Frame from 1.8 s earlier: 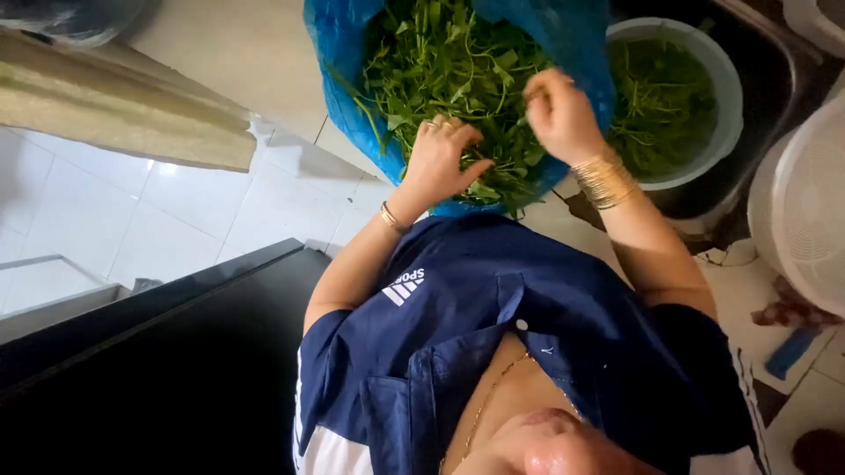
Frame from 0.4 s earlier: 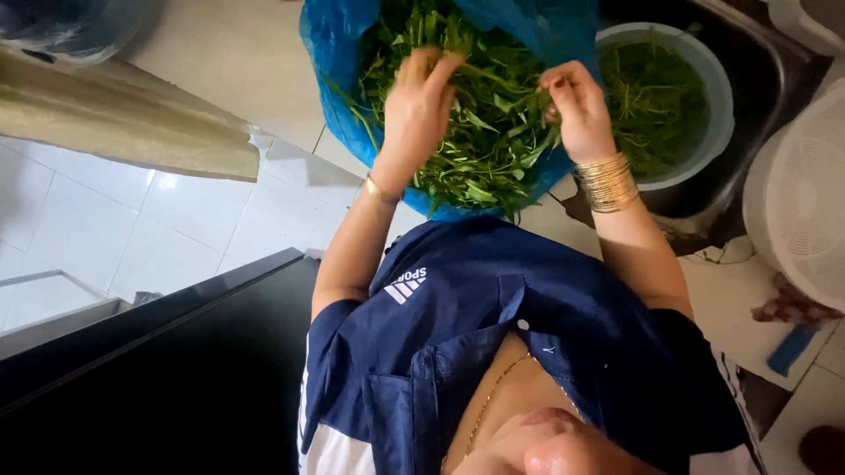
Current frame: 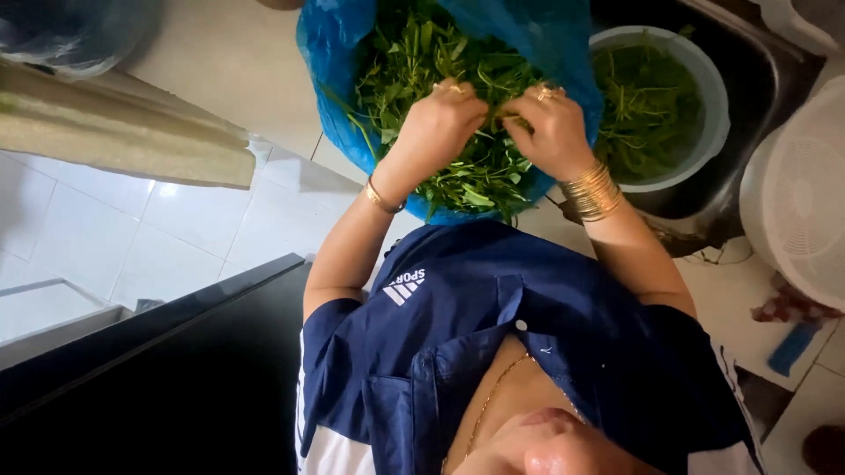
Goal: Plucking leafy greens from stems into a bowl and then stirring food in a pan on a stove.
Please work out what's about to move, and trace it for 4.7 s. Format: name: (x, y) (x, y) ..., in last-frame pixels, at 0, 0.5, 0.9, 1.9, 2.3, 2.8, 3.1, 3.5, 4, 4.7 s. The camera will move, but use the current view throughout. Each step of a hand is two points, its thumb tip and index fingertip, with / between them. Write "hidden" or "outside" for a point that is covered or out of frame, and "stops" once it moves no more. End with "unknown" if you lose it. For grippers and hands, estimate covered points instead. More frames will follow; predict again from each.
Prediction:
bunch of leafy greens: (508, 116) (503, 122) (503, 73) (595, 98) (621, 81) (543, 116) (582, 107) (518, 138) (570, 130) (521, 116)
left hand: (483, 116)/(475, 122) (492, 141)/(491, 137) (483, 183)/(485, 157) (463, 165)/(459, 158) (469, 131)/(465, 137) (537, 128)/(537, 72) (505, 108)/(497, 120) (515, 132)/(507, 128) (438, 128)/(430, 114) (471, 105)/(467, 111)
right hand: (504, 115)/(505, 110) (510, 107)/(512, 125) (478, 61)/(489, 66) (653, 50)/(634, 54) (715, 26)/(686, 19) (618, 20)/(607, 40) (605, 62)/(600, 56) (517, 142)/(517, 120) (574, 88)/(571, 89) (512, 97)/(509, 100)

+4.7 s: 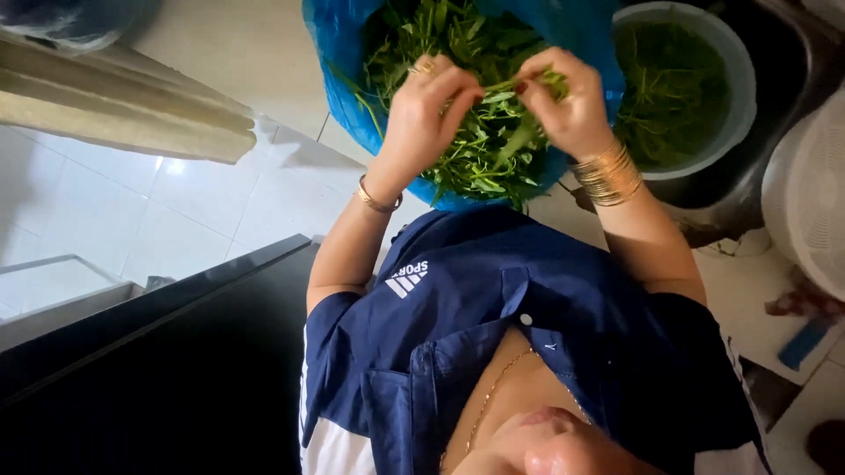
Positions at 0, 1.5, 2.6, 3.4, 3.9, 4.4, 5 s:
bunch of leafy greens: (531, 99) (553, 85) (526, 130) (542, 105) (523, 88) (515, 77) (532, 70)
left hand: (478, 87)/(474, 93) (478, 65)/(480, 57) (476, 124)/(477, 135) (487, 134)/(469, 147) (446, 65)/(472, 43) outside (461, 42)/(457, 45)
right hand: (523, 78)/(520, 81) (541, 58)/(537, 58) (517, 133)/(503, 127) (556, 69)/(553, 72) (531, 71)/(505, 34) (501, 86)/(512, 74) (535, 77)/(533, 52)

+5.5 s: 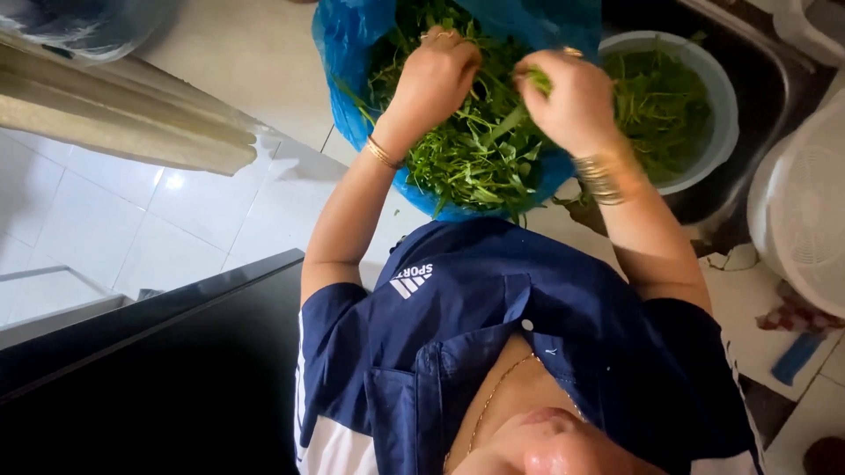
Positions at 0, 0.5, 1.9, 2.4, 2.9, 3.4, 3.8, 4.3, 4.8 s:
bunch of leafy greens: (528, 95) (550, 90) (506, 136) (557, 109) (558, 95) (514, 85) (491, 94) (522, 86) (527, 87)
left hand: (476, 59)/(473, 63) (467, 134)/(466, 150) (476, 121)/(477, 123) (457, 112)/(464, 121) (430, 61)/(448, 47) (451, 57)/(451, 59) (459, 77)/(451, 84) (438, 74)/(432, 103) (473, 104)/(460, 128)
right hand: (521, 74)/(514, 70) (561, 50)/(557, 50) (493, 130)/(489, 118) (575, 61)/(568, 61) (540, 66)/(539, 65) (508, 77)/(504, 71) (491, 95)/(490, 78) (518, 66)/(514, 64) (517, 68)/(516, 67)

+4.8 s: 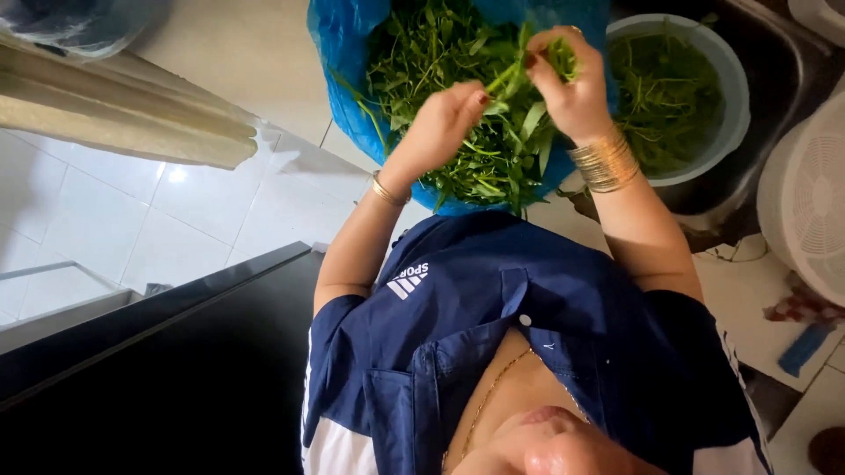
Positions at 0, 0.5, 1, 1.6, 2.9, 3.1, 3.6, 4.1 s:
bunch of leafy greens: (541, 77) (524, 109) (589, 85) (509, 132) (512, 94) (526, 86) (513, 97) (512, 107)
left hand: (484, 96)/(471, 121) (469, 117)/(459, 140) (455, 137)/(446, 151) (463, 123)/(460, 145) (464, 100)/(463, 96) (453, 83)/(444, 93) (481, 96)/(473, 105) (457, 79)/(457, 107)
right hand: (530, 57)/(529, 56) (519, 106)/(517, 106) (618, 36)/(612, 30) (493, 135)/(491, 123) (509, 98)/(508, 77) (520, 77)/(516, 50) (506, 97)/(504, 92) (496, 100)/(500, 91)

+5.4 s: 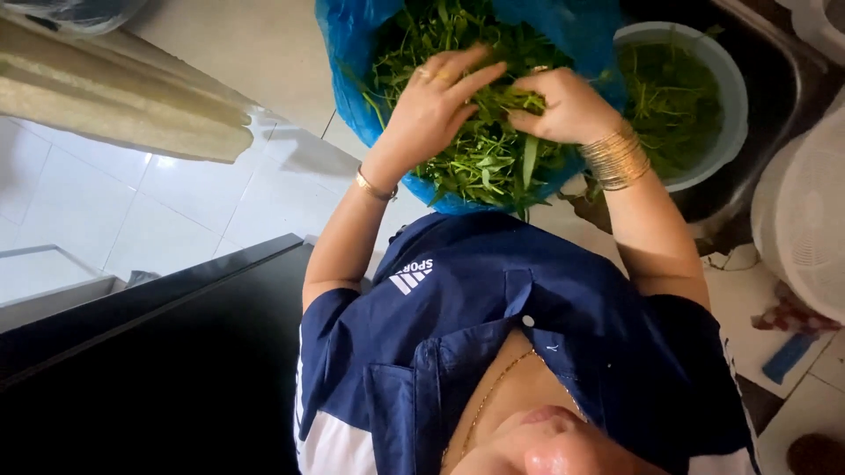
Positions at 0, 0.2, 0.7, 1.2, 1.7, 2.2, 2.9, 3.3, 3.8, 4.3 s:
bunch of leafy greens: (522, 106) (545, 83) (520, 91) (549, 71) (518, 89) (563, 82) (577, 74) (518, 95) (589, 85) (634, 94)
left hand: (470, 99)/(494, 67) (471, 82)/(475, 73) (474, 84)/(474, 84) (498, 76)/(486, 85) (477, 81)/(467, 90) (466, 80)/(460, 95) (459, 72)/(452, 91) (481, 74)/(472, 95) (507, 90)/(497, 102) (484, 165)/(470, 139)
right hand: (509, 116)/(502, 101) (527, 85)/(522, 44) (501, 84)/(499, 71) (528, 57)/(524, 60) (499, 86)/(501, 73) (568, 45)/(561, 56) (582, 33)/(576, 36) (500, 91)/(505, 76) (644, 33)/(651, 22) unknown

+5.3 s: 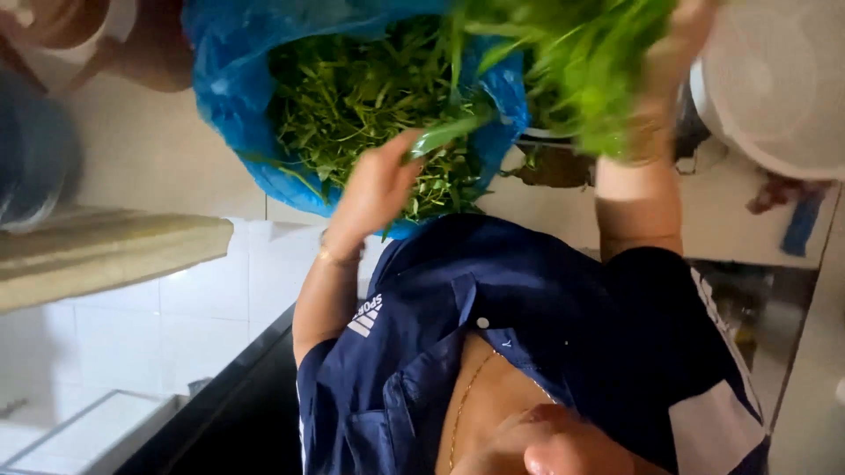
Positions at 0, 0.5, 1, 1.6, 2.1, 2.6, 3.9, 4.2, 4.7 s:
bunch of leafy greens: (588, 59) (541, 76) hidden hidden hidden hidden hidden hidden hidden
small sprig of leafy greens: hidden hidden hidden hidden hidden (364, 116) (398, 99) (385, 112) (408, 154)
left hand: (414, 168)/(439, 142) (399, 170)/(411, 145) (531, 144)/(538, 148) (372, 127)/(381, 126) (340, 97)/(339, 100) (341, 126)/(347, 120) (359, 161)/(356, 155) (398, 152)/(394, 149) (406, 166)/(399, 164)
right hand: outside (526, 89)/(545, 47) unknown

